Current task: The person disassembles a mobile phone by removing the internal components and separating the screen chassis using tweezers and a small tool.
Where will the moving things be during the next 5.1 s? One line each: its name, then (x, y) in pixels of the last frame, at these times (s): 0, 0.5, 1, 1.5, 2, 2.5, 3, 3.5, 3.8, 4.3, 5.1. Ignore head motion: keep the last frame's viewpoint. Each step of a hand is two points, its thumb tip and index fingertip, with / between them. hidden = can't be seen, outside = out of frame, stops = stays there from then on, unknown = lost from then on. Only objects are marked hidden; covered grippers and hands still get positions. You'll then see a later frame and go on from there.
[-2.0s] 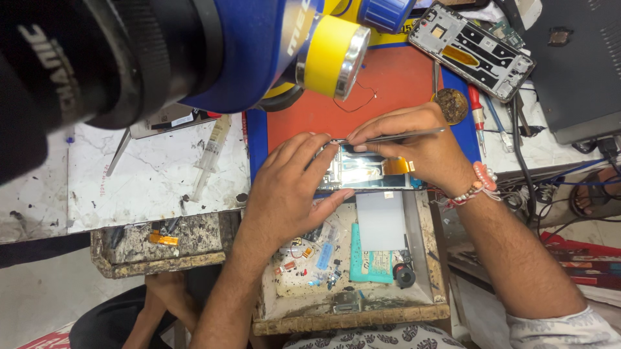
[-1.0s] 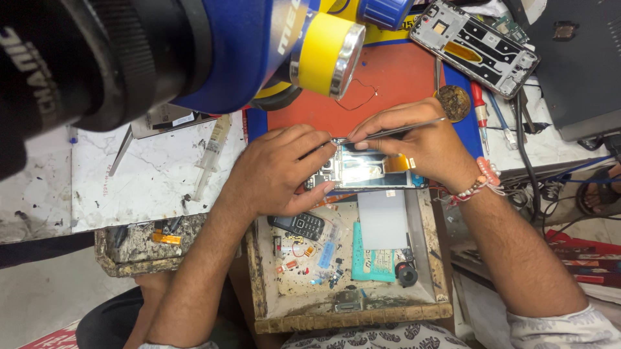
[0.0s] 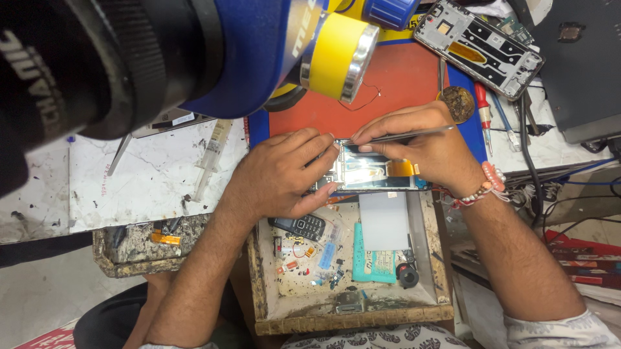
metal tweezers: (403, 136) (402, 140) (401, 143) (400, 144) (401, 146) (403, 148) (402, 150) (401, 155) stops
right hand: (367, 150)/(362, 139) (368, 154)/(362, 142) (373, 155)/(361, 144) (373, 160)/(360, 144) (375, 155)/(363, 147) (374, 156)/(364, 146) (374, 158)/(363, 148) (374, 160)/(360, 149) (373, 158)/(359, 151) (376, 159)/(360, 150) (375, 163)/(358, 151)

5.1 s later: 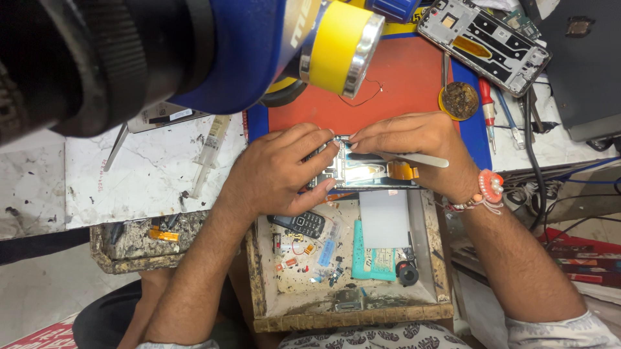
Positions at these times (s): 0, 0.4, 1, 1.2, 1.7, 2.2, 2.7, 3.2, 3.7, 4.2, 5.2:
metal tweezers: (402, 155) (404, 148) (402, 147) (402, 145) (425, 144) (437, 130) (426, 122) (429, 112) (391, 114) (383, 125) (471, 86)
right hand: (376, 160)/(360, 147) (373, 157)/(363, 145) (372, 157)/(361, 146) (371, 155)/(361, 144) (383, 146)/(384, 137) (427, 136)/(423, 126) (414, 142)/(408, 127) (408, 141)/(417, 132) (389, 139)/(387, 128) (381, 141)/(379, 128) (433, 96)/(414, 109)

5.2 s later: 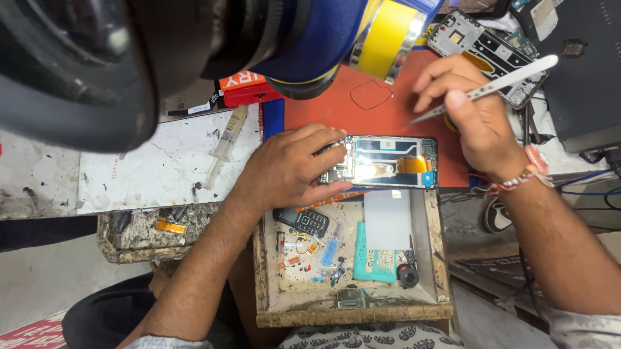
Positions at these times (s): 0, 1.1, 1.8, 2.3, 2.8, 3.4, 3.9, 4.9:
metal tweezers: (483, 91) (413, 152) (410, 164) (426, 143) (425, 143) (417, 131) (415, 129) (412, 127)
left hand: (349, 187)/(338, 154) (348, 189)/(347, 149) (350, 189)/(347, 149) (350, 188)/(348, 148) stops
right hand: (448, 99)/(428, 112) (375, 155)/(376, 142) (377, 160)/(371, 147) (380, 144)/(385, 136) (382, 146)/(387, 139) (376, 146)/(379, 136) (378, 144)/(374, 134) (374, 143)/(373, 132)

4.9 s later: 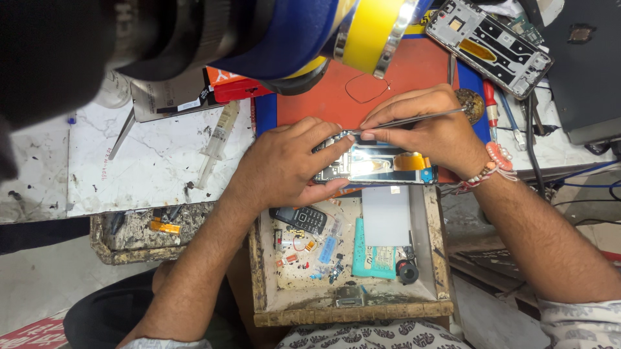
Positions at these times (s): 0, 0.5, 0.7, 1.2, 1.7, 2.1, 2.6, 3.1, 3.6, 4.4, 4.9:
metal tweezers: (408, 120) (411, 122) (413, 124) (413, 127) (422, 124) (436, 124) (417, 144) (410, 141) (409, 142) (411, 143) (414, 137)
right hand: (369, 138)/(368, 126) (371, 139)/(370, 125) (372, 140)/(371, 128) (372, 141)/(372, 129) (376, 134)/(379, 124) (402, 113)/(394, 107) (378, 146)/(368, 127) (380, 146)/(370, 138) (381, 148)/(369, 140) (380, 151)/(369, 140) (381, 145)/(372, 135)

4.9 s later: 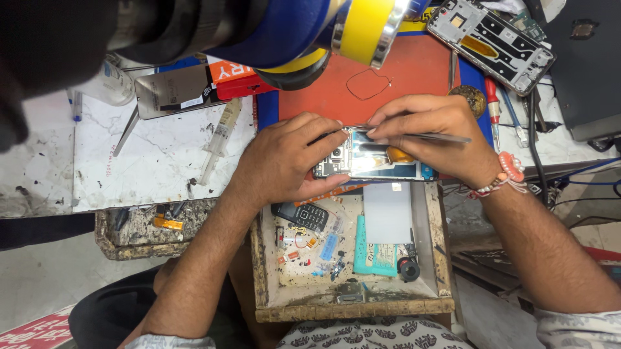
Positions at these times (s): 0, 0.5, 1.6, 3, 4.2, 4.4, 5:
metal tweezers: (415, 135) (413, 129) (415, 129) (414, 128) (412, 120) stops

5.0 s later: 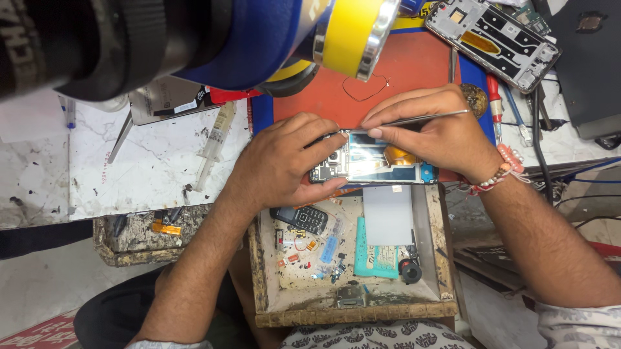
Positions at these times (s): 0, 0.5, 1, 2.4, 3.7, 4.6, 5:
metal tweezers: (410, 120) (408, 124) (428, 107) (418, 106) (437, 110) (471, 105) (440, 84)
right hand: (376, 135)/(371, 125) (379, 137)/(368, 128) (387, 116)/(382, 110) (385, 128)/(381, 118) (410, 128)/(400, 119) (437, 121)/(433, 110) (459, 103)/(450, 71)

